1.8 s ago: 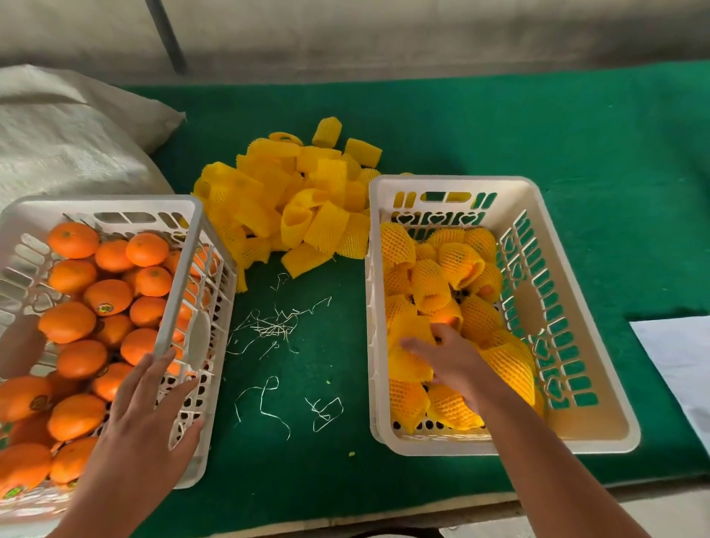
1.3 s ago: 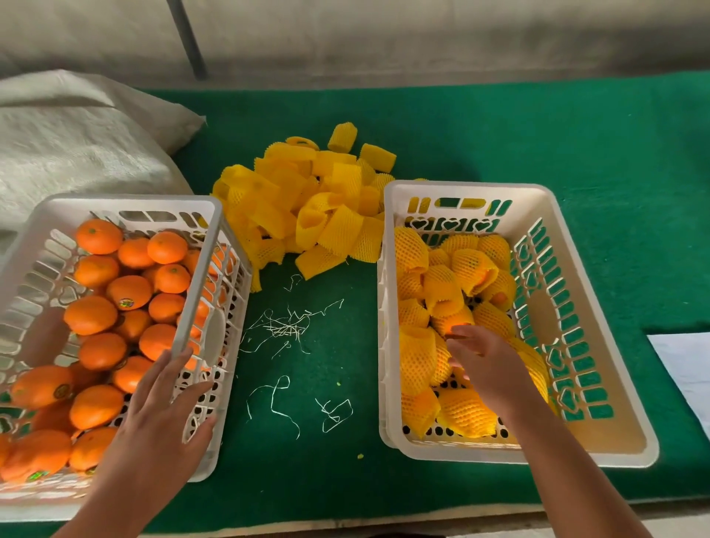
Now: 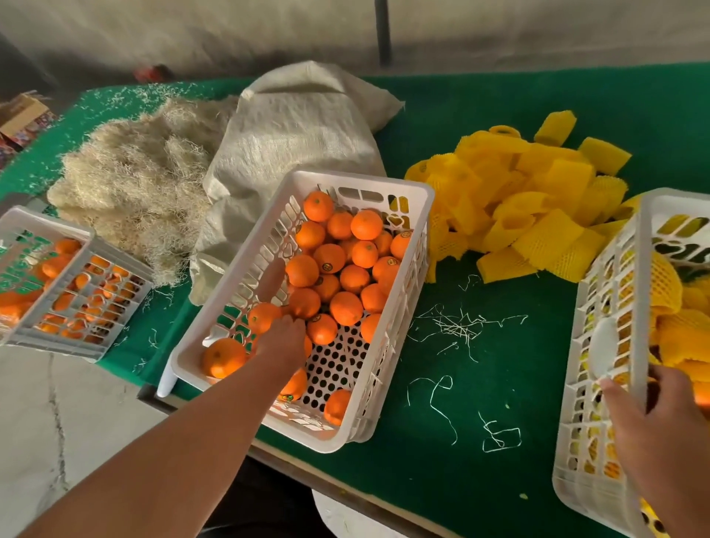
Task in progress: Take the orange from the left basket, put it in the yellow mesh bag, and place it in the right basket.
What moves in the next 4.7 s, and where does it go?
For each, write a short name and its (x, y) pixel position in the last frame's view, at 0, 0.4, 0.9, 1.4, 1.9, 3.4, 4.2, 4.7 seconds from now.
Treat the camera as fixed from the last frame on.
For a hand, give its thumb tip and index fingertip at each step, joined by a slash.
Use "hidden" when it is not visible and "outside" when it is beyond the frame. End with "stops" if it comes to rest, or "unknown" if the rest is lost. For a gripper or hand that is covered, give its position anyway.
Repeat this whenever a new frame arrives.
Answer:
orange: (300, 345) (325, 324) (397, 302) (437, 348) (436, 342) (477, 460) (466, 388) (483, 406)
yellow mesh sleeve: (515, 217) (515, 217) (515, 217) (515, 217) (485, 239) (502, 398) (484, 415) (470, 361)
left hand: (296, 357)/(299, 332) (337, 321)/(318, 308) (411, 306)/(395, 279) (445, 384)/(445, 326) (448, 383)/(443, 328) (486, 493)/(480, 415) (472, 362)/(483, 377) (510, 398)/(471, 367)
right hand: (601, 377)/(631, 372) (602, 376)/(634, 372) (620, 366)/(661, 350) (489, 273)/(495, 258) (476, 239)/(477, 236) (537, 389)/(520, 368) (518, 452)/(497, 438) (484, 426)/(485, 359)

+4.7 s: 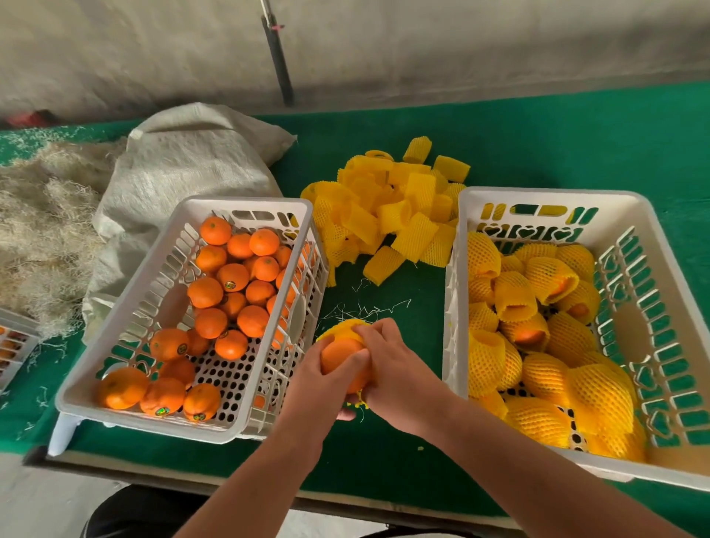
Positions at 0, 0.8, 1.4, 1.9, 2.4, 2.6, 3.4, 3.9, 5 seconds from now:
orange: (344, 361) (326, 362) (345, 346) (378, 332) (362, 348) (412, 336) (585, 304) (564, 302) (564, 302)
yellow mesh sleeve: (344, 334) (338, 341) (347, 343) (377, 330) (363, 346) (411, 335) (585, 303) (564, 302) (564, 302)
left hand: (364, 350)/(340, 336) (351, 363)/(331, 356) (359, 391)/(330, 350) (351, 373)/(349, 368) (357, 344)/(358, 336) (364, 346)/(367, 329) (312, 400)/(306, 391) (318, 393)/(315, 385) (203, 406)/(203, 384)
right hand: (359, 384)/(352, 328) (352, 398)/(327, 352) (315, 377)/(362, 299) (356, 355)/(394, 296) (373, 330)/(396, 306) (411, 320)/(421, 308) (564, 295)/(626, 287) (553, 319)/(565, 309) (449, 331)/(454, 302)

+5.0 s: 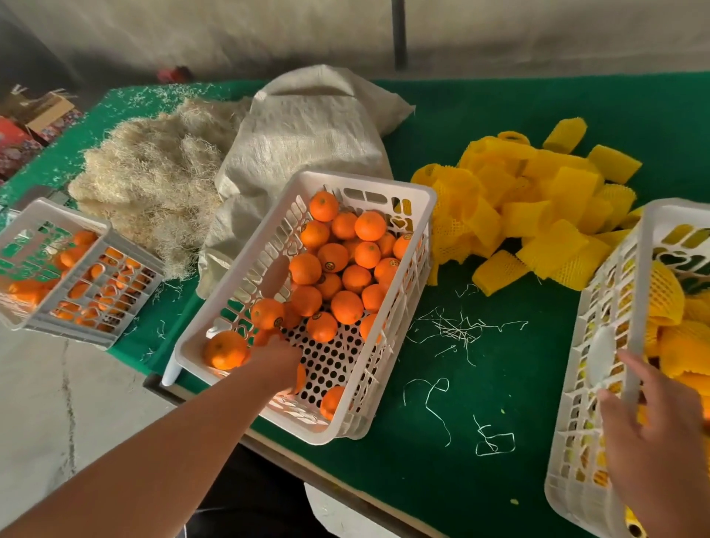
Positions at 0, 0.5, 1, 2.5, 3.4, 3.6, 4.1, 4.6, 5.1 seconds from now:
orange with sticker: (294, 378) (320, 348) (372, 294) (433, 348) (440, 450) (427, 428) (456, 369) (455, 362) (440, 347)
yellow mesh sleeve: (552, 246) (552, 246) (552, 246) (478, 355) (462, 374) (460, 365) (453, 338) (463, 339) (447, 335)
left hand: (290, 384)/(292, 361) (330, 361)/(312, 332) (364, 290)/(370, 285) (449, 379)/(439, 322) (413, 467)/(447, 409) (419, 456)/(433, 397) (484, 380)/(454, 351) (477, 378)/(453, 340) (458, 356)/(428, 320)
right hand: (602, 391)/(617, 356) (598, 387)/(608, 350) (596, 394)/(617, 357) (491, 332)/(492, 345) (468, 397)/(464, 388) (482, 389)/(468, 346) (452, 388)/(455, 340) (447, 390)/(454, 335) (461, 381)/(449, 338)

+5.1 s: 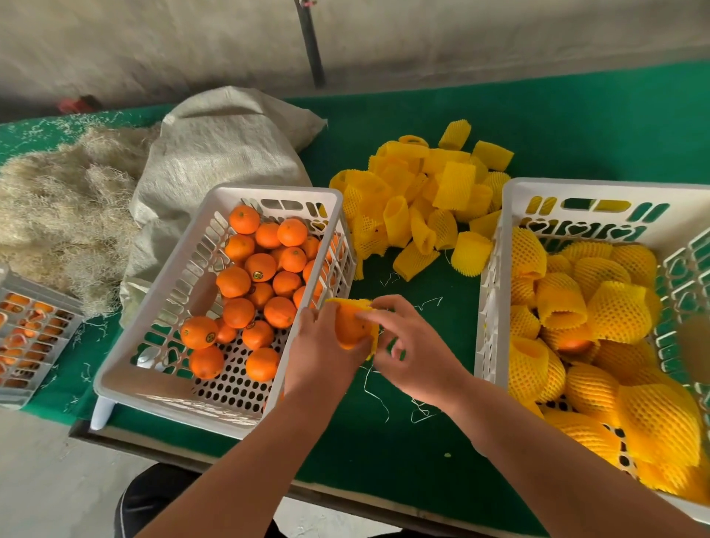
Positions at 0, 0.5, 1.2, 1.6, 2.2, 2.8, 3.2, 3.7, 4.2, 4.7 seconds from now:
orange with sticker: (351, 325) (367, 326) (388, 309) (365, 329) (565, 282) (569, 245) (572, 238) stops
yellow mesh sleeve: (357, 314) (372, 321) (387, 308) (366, 328) (566, 280) (568, 243) (570, 237) stops
left hand: (370, 332)/(342, 305) (383, 350)/(360, 311) (363, 327)/(353, 317) (364, 313)/(364, 321) (336, 374)/(326, 340) (329, 379)/(323, 341) (327, 377)/(325, 344) (328, 374)/(326, 348) (250, 351)/(258, 332) (251, 367)/(272, 352)
right hand: (371, 350)/(356, 316) (358, 341)/(383, 281) (368, 329)/(403, 265) (355, 378)/(390, 279) (576, 278)/(582, 271) (560, 242)/(599, 234) (547, 307)/(552, 294) (387, 327)/(392, 304) (270, 379)/(275, 352) (295, 384)/(301, 355)

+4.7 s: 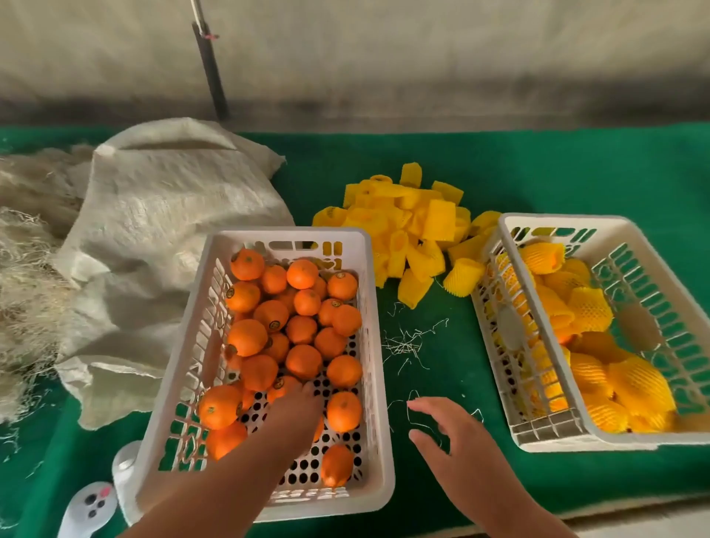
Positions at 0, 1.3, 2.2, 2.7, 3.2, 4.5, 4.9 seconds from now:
orange: (313, 425) hidden hidden hidden hidden (469, 459) (443, 460)
yellow mesh sleeve: (464, 277) hidden hidden hidden hidden (451, 383) (441, 388)

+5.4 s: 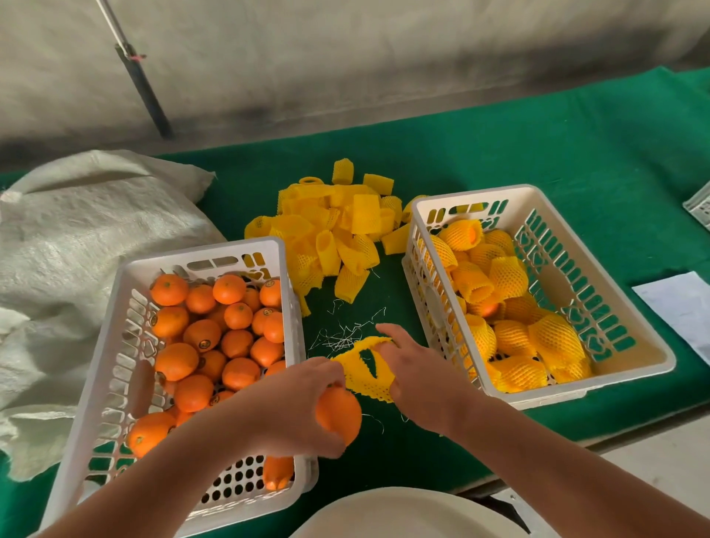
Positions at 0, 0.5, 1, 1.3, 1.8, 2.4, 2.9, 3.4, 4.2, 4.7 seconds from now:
orange: (336, 415) (350, 373) (353, 377) (327, 372) (304, 365) (351, 355) (370, 350) (345, 362) (482, 294) (495, 312)
yellow mesh sleeve: (365, 368) (354, 343) (360, 351) (339, 341) (317, 349) (349, 352) (368, 353) (345, 362) (482, 294) (495, 312)
left hand: (346, 448)/(351, 387) (373, 374)/(340, 352) (369, 390)/(339, 355) (358, 382)/(314, 346) (342, 385)/(283, 347) (362, 402)/(314, 349) (344, 399)/(334, 376) (326, 342)/(338, 333) (336, 420)/(318, 411) (321, 420)/(323, 414)
right hand: (395, 380)/(372, 348) (358, 396)/(356, 353) (353, 407)/(353, 344) (340, 405)/(334, 359) (321, 410)/(344, 343) (317, 389)/(370, 300) (346, 378)/(391, 289) (345, 430)/(379, 305) (495, 278)/(499, 278) (499, 308)/(515, 295)

